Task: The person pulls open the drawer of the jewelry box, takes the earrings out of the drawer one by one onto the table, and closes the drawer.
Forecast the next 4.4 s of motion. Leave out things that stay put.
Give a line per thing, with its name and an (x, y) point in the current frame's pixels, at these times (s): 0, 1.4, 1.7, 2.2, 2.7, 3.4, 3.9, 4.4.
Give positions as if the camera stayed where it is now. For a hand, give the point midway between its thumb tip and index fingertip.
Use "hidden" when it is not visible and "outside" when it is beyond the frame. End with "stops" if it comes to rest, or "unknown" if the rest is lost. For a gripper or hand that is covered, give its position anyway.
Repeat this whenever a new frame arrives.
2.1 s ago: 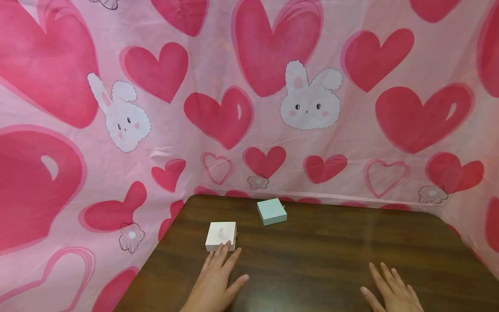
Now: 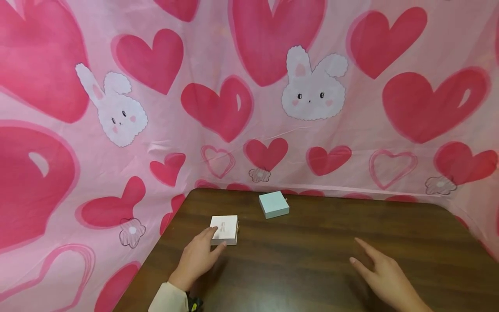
white jewelry box with sliding drawer: (225, 229) (224, 229) (224, 229) (232, 231) (238, 234) (251, 238) (258, 241) (266, 244)
left hand: (220, 238) (215, 237) (214, 234) (222, 235) (229, 238) (242, 240) (249, 244) (258, 247)
right hand: (354, 251) (342, 247) (339, 245) (334, 245) (330, 245) (317, 247) (310, 249) (305, 249)

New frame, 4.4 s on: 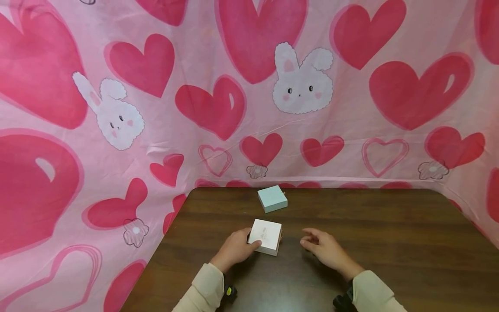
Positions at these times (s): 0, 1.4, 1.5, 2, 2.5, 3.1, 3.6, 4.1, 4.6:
white jewelry box with sliding drawer: (265, 236) (284, 242) (286, 243) (293, 244) (304, 247) (315, 250) (323, 251) (328, 252) (333, 253)
left hand: (258, 239) (279, 247) (280, 247) (285, 251) (293, 256) (303, 259) (311, 261) (316, 263) (320, 265)
right hand: (302, 238) (301, 243) (302, 243) (308, 244) (318, 246) (328, 248) (336, 249) (343, 249) (347, 249)

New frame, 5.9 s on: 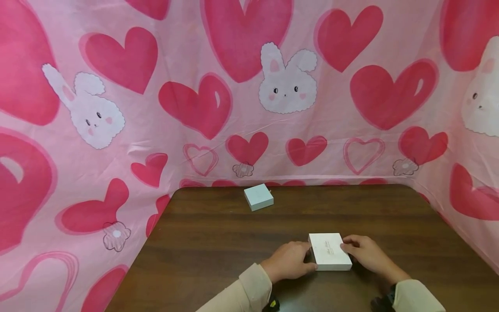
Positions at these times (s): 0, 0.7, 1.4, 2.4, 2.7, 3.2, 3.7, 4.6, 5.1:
left hand: (316, 264) (321, 265) (321, 258) (323, 253) stops
right hand: (342, 247) (347, 248) (350, 248) (353, 251) (352, 251) (353, 253) (353, 253) (357, 252) (360, 252)

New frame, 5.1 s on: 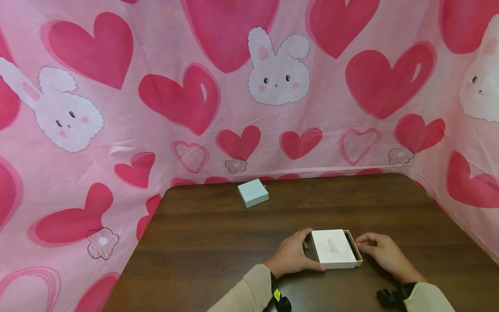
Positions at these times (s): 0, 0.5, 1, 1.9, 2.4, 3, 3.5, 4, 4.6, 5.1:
right hand: (358, 247) (362, 247) (364, 246) (370, 245) (369, 245) (370, 244) (373, 245) (373, 243) (368, 240) (363, 238)

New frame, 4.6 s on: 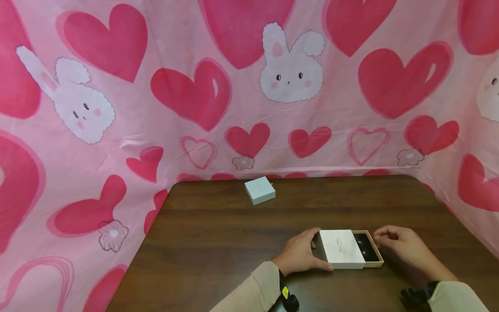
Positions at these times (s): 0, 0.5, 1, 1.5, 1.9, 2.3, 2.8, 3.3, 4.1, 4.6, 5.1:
right hand: (377, 240) (372, 238) (366, 238) (363, 240) (363, 240) (362, 242) (360, 243) (359, 245) stops

